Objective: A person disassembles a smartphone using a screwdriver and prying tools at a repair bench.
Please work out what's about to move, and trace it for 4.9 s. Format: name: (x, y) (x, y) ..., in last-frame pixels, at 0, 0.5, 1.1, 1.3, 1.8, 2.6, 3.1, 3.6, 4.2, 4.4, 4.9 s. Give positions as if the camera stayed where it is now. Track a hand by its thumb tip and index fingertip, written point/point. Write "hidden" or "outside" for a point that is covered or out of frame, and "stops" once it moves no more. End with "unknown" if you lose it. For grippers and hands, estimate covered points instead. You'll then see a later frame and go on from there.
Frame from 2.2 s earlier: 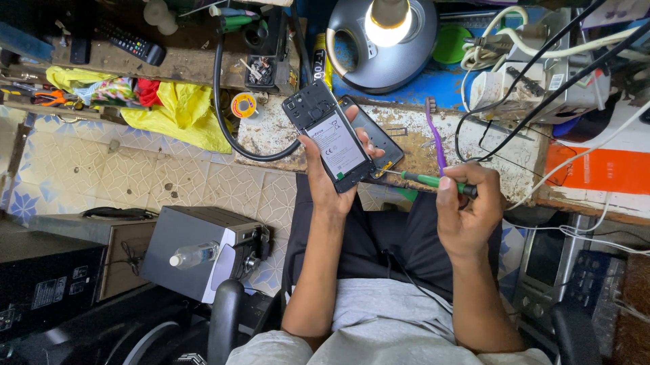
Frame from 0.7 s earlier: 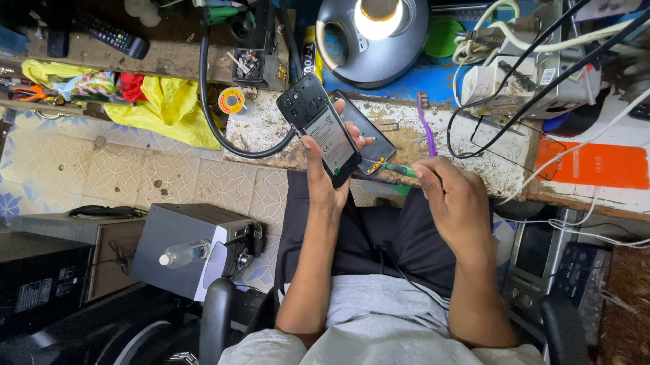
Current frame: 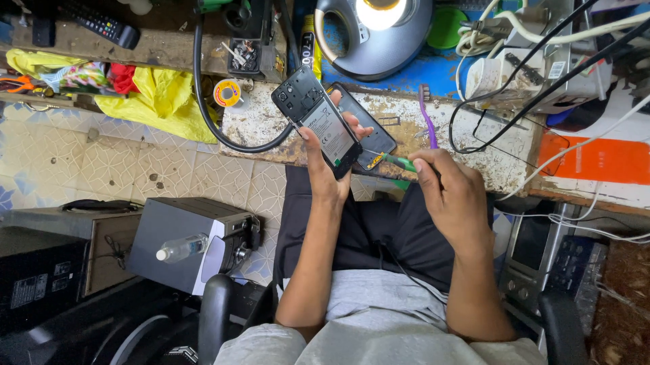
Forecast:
left hand: (299, 131)/(334, 94) (301, 131)/(334, 96) (302, 131)/(334, 97) (303, 130)/(336, 97) (300, 129)/(334, 97) (318, 139)/(343, 97) (317, 139)/(340, 97) (319, 142)/(343, 99) (315, 139)/(340, 99) (314, 139)/(339, 98) (307, 136)/(334, 97)
right hand: (420, 162)/(410, 155) (414, 160)/(408, 147) (422, 157)/(413, 149) (417, 154)/(416, 143) (429, 154)/(422, 152) (415, 154)/(409, 144) (412, 159)/(411, 133) (415, 156)/(407, 152) (421, 155)/(409, 150) (418, 157)/(413, 144) (415, 161)/(415, 150)

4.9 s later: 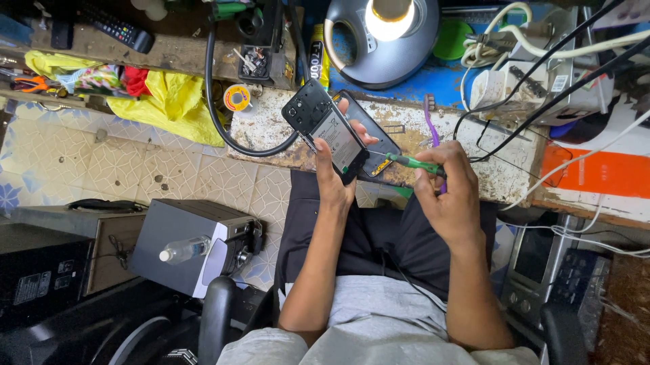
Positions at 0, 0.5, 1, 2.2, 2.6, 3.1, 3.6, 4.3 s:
green-handled screwdriver: (412, 162) (413, 162) (414, 164) (412, 171) (412, 166) (414, 161) (414, 162) (399, 179)
left hand: (315, 141)/(342, 103) (315, 141)/(343, 102) (325, 145)/(348, 103) (320, 145)/(344, 108) (317, 142)/(344, 106) (314, 139)/(345, 103) (312, 139)/(344, 102) (299, 138)/(343, 103)
right hand: (420, 167)/(420, 157) (428, 169)/(423, 164) (431, 160)/(416, 157) (408, 174)/(404, 165) (425, 162)/(408, 158) (417, 165)/(418, 150) (428, 168)/(425, 163) (410, 180)/(409, 178)

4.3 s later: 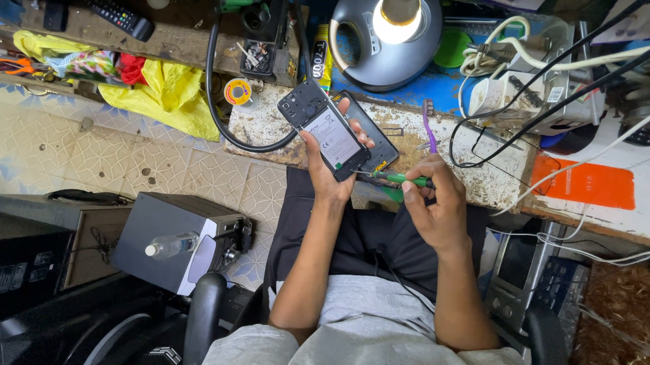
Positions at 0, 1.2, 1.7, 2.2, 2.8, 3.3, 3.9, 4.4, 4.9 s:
opened black smartphone with exposed battery: (324, 130) (321, 132) (317, 130) (336, 101) (333, 125) (328, 122) (328, 122) (324, 116) (323, 114)
green-handled screwdriver: (398, 178) (386, 189) (390, 183) (416, 153) (396, 168) (399, 170) (397, 172) (401, 166) (405, 162)
left hand: (300, 133)/(345, 102) (310, 140)/(337, 102) (309, 138)/(332, 99) (327, 101)/(345, 66) (326, 124)/(345, 89) (319, 121)/(338, 87) (317, 123)/(340, 89) (310, 115)/(342, 87) (305, 117)/(341, 85)
right hand: (409, 180)/(408, 178) (392, 192)/(378, 189) (398, 182)/(392, 179) (425, 154)/(422, 140) (404, 156)/(401, 166) (396, 175)/(386, 167) (408, 167)/(403, 164) (388, 165)/(397, 151) (411, 165)/(411, 155)

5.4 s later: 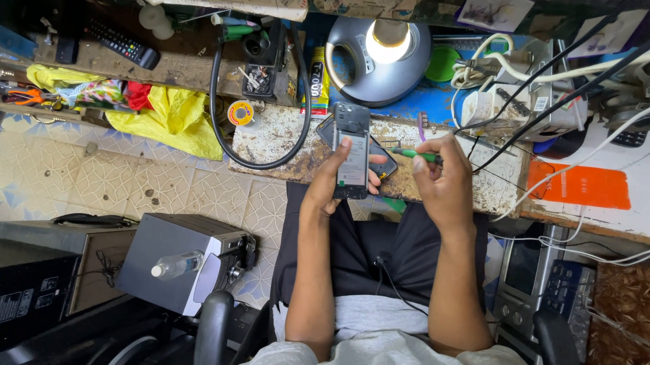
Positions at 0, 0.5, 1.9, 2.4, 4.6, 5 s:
opened black smartphone with exposed battery: (351, 151) (354, 151) (327, 136) (322, 140) (410, 140) (401, 133)
green-handled screwdriver: (416, 154) (413, 156) (406, 138) stops
left hand: (347, 147)/(373, 149) (350, 142)/(380, 146) (291, 132)/(350, 109) (292, 135)/(346, 115) outside outside
right hand: (419, 157)/(420, 151) (415, 158)/(414, 153) (349, 181)/(347, 175) (345, 183)/(343, 177) (428, 165)/(428, 158) (422, 157)/(420, 148)

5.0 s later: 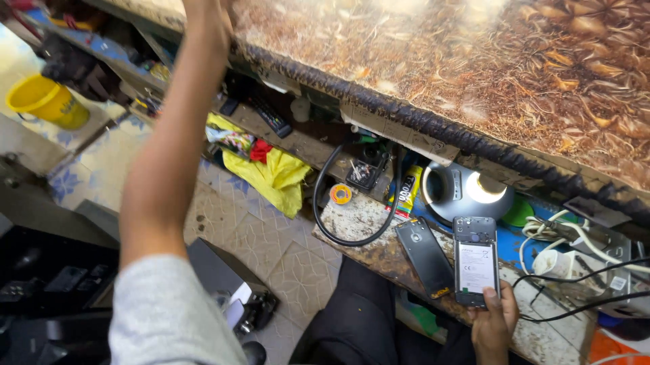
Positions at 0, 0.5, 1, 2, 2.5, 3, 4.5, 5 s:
opened black smartphone with exposed battery: (476, 262) (466, 260) (455, 263) (420, 267) stops
blue portable speaker with red strap: hidden (307, 156) (355, 288) (435, 321) (436, 321) (408, 300) (383, 349) (383, 347)
left hand: outside (238, 254)/(256, 186) outside/(274, 310) outside outside/(392, 297) (405, 355)/(366, 270) (383, 356)/(340, 312) (383, 362)/(344, 311)
right hand: (490, 289)/(487, 279) (478, 289)/(477, 282) (466, 285)/(464, 278) (489, 335)/(459, 287) (477, 326)/(472, 285) outside/(451, 299) outside/(420, 340) outside/(415, 338)

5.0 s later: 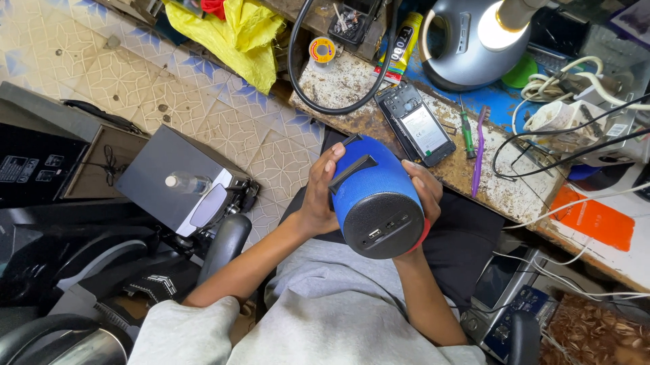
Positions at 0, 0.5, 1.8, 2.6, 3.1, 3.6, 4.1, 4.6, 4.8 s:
blue portable speaker with red strap: (376, 196) (390, 224) (375, 190) stops
left hand: (372, 214)/(334, 165) (372, 270)/(379, 171) (370, 204)/(348, 174) (360, 201)/(348, 178) (366, 200)/(347, 171) (375, 208)/(348, 171) (372, 210)/(350, 177) (364, 206)/(350, 181) (361, 203)/(350, 183)
right hand: (414, 222)/(412, 181) (420, 260)/(398, 178) (421, 178)/(373, 152) (420, 184)/(371, 156) (419, 178)/(370, 154) (415, 176)/(368, 154) (416, 179)/(367, 157) (417, 184)/(369, 161) (417, 186)/(369, 161)

